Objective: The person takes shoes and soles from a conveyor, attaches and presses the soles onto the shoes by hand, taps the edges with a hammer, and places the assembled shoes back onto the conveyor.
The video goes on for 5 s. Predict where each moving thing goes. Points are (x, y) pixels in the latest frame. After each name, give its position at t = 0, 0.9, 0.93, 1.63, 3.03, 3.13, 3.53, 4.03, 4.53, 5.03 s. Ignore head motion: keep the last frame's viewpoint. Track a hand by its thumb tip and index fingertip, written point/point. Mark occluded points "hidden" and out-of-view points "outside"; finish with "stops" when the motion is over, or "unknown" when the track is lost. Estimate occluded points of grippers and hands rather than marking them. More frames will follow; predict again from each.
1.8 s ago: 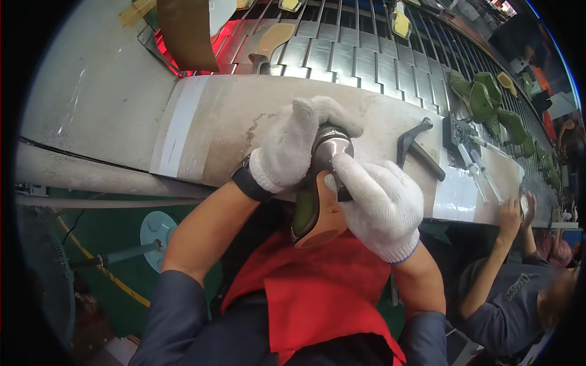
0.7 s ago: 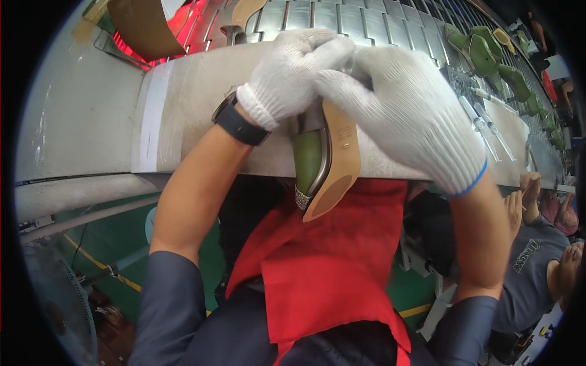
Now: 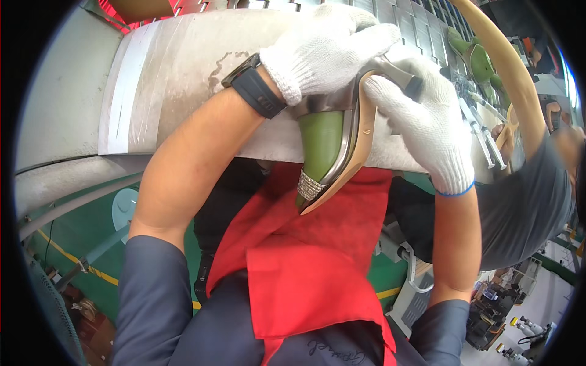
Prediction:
green and silver high-heeled shoe with tan sole: (337, 124) (340, 124) (340, 123) (303, 127) (326, 100) (339, 100) (347, 99) (353, 102) (353, 98) (348, 102)
black cobbler's hammer: (426, 88) (426, 88) (426, 88) (426, 88) (426, 88) (417, 92) (465, 124) (460, 91) (453, 53) (426, 129)
left hand: (381, 56)/(396, 44) (388, 68)/(387, 46) (394, 74)/(388, 52) (296, 164)/(285, 108) (317, 186)/(315, 100) (325, 164)/(333, 77) (339, 123)/(365, 55) (333, 132)/(369, 64) (336, 129)/(369, 58) (343, 131)/(362, 59)
right hand: (372, 81)/(376, 67) (355, 87)/(364, 69) (353, 84)/(364, 68) (321, 138)/(323, 77) (411, 101)/(426, 78) (421, 110)/(426, 83) (413, 113)/(412, 95) (412, 106)/(408, 87) (417, 65)/(403, 54) (381, 135)/(393, 106)

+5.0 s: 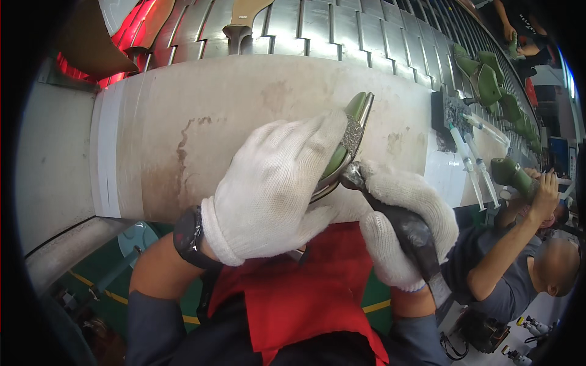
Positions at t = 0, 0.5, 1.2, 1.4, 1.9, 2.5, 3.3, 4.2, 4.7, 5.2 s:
green and silver high-heeled shoe with tan sole: (328, 169) (307, 166) (318, 162) (317, 162) (327, 164) (315, 154) (240, 166) (323, 164) (247, 196) (320, 316)
black cobbler's hammer: (403, 227) (327, 284) (336, 267) (343, 263) (425, 194) (375, 128) (375, 128) (367, 118) (378, 151) outside
left hand: (325, 196)/(343, 118) (292, 221)/(295, 133) (312, 219)/(300, 132) (315, 221)/(305, 133) (321, 181)/(326, 107) (321, 177)/(318, 108) (327, 168)/(323, 103) (322, 192)/(321, 101) (321, 263)/(295, 9) (360, 298)/(464, 270)
right hand: (360, 214)/(374, 183) (286, 266)/(292, 242) (310, 249)/(320, 224) (314, 245)/(324, 220) (397, 175)/(394, 154) (378, 250)/(389, 240) (256, 315)/(208, 301) (377, 138)/(383, 113) (361, 153)/(364, 124) outside

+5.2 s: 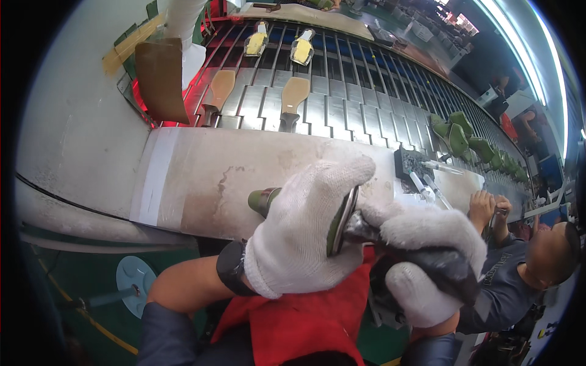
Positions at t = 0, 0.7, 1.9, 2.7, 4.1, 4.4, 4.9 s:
green and silver high-heeled shoe with tan sole: (337, 224) (283, 199) (277, 205) (277, 210) (272, 206) (272, 207) (272, 201)
black cobbler's hammer: (426, 261) (350, 273) (351, 273) (344, 198) (362, 224) (348, 241) (353, 231)
left hand: (356, 237)/(366, 162) (294, 238)/(295, 223) (291, 245)/(291, 234) (297, 251)/(297, 243) (299, 248)/(287, 228) (295, 243)/(286, 230) (304, 246)/(288, 221)
right hand: (385, 296)/(392, 229) (335, 266)/(327, 251) (328, 279)/(325, 253) (315, 205)/(312, 201) (332, 235)/(327, 216) (311, 248)/(310, 228) (331, 223)/(329, 203)

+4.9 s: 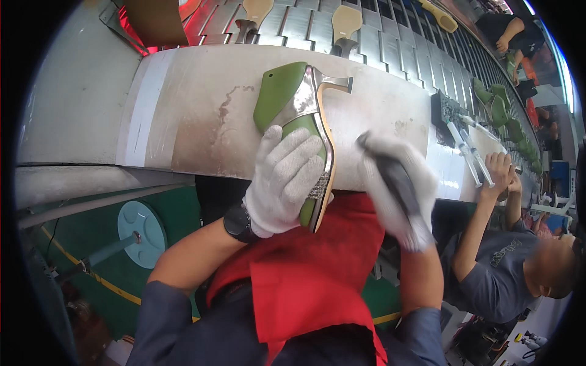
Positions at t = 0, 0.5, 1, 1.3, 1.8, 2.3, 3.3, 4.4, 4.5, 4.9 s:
green and silver high-heeled shoe with tan sole: (298, 128) (271, 122) (432, 48) (418, 46) (432, 49) stops
black cobbler's hammer: (394, 178) (395, 141) stops
green and silver shoe upper on last: hidden outside outside outside outside outside outside (138, 116) (138, 109) (114, 60)
tan sole with silver heel: (254, 15) (254, 15) (254, 15) (254, 15) (254, 15) outside (328, 25) (344, 77) (337, 76) (348, 179)
left hand: (331, 188)/(322, 155) (146, 141)/(206, 102) (275, 149)/(270, 122) (274, 148)/(268, 125) (255, 77)/(240, 61) (277, 32)/(285, 23) outside (102, 93)/(103, 58) (107, 81)/(108, 44) (126, 15)/outside
right hand: (370, 164)/(372, 139) (388, 177)/(346, 153) (442, 63)/(437, 55) (419, 51)/(429, 53) (304, 65)/(307, 56) (310, 57)/(324, 20) (308, 58)/(314, 44) (322, 97)/(325, 120) (320, 100)/(323, 118) (379, 228)/(369, 221)

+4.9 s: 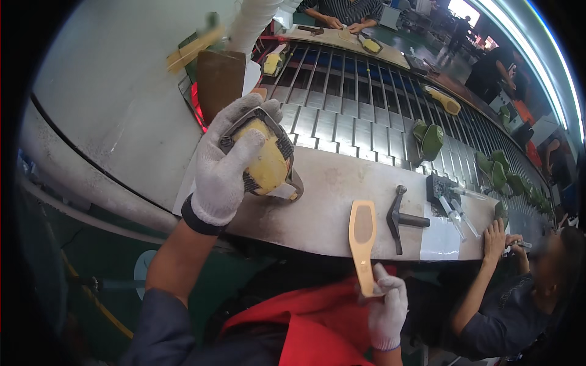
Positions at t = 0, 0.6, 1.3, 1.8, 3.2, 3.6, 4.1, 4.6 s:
green and silver shoe upper on last: (266, 160) (341, 197) (306, 196) (308, 198) (296, 206) (302, 204) (256, 206) (250, 197)
tan sole with silver heel: (363, 245) (340, 255) (331, 240) (332, 238) (350, 218) (353, 211) (310, 223) (232, 230)
left hand: (258, 130)/(258, 95) (344, 197)/(366, 170) (332, 261)/(362, 179) (335, 238)/(361, 183) (320, 124)/(371, 136) (347, 142)/(379, 133) (290, 167)/(333, 146) (231, 169)/(249, 173)
right hand: (385, 279)/(378, 275) (333, 263)/(315, 256) (326, 258)/(311, 253) (323, 258)/(309, 256) (349, 226)/(329, 215) (358, 218)/(343, 204) (326, 240)/(313, 234) (253, 250)/(260, 248)

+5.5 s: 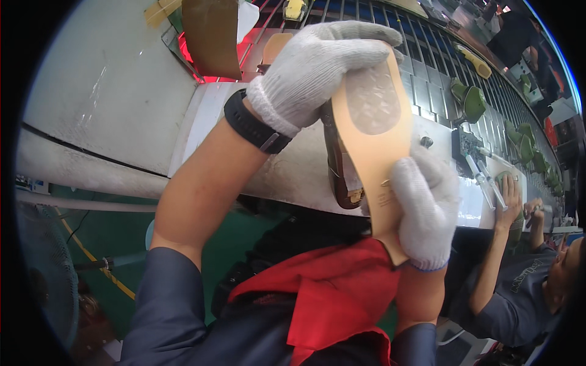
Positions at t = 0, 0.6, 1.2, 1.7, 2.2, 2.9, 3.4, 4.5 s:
green and silver shoe upper on last: (341, 160) (379, 172) (333, 181) (342, 181) (330, 184) (318, 184) (348, 181) (349, 188)
tan sole with silver heel: (375, 146) (357, 146) (357, 180) (359, 204) (350, 192) (335, 188) (372, 185) (377, 190)
left hand: (377, 44)/(392, 37) (387, 70)/(404, 63) (294, 98)/(332, 116) (353, 111)/(373, 138) (344, 105)/(379, 140) (346, 101)/(355, 114) (391, 110)/(392, 123) (394, 117)/(390, 120)
right hand: (385, 159)/(368, 166) (388, 144)/(405, 117) (384, 228)/(383, 207) (370, 199)/(372, 169) (368, 187)/(369, 147) (379, 137)/(377, 141) (382, 132)/(394, 131) (377, 171)/(385, 146)

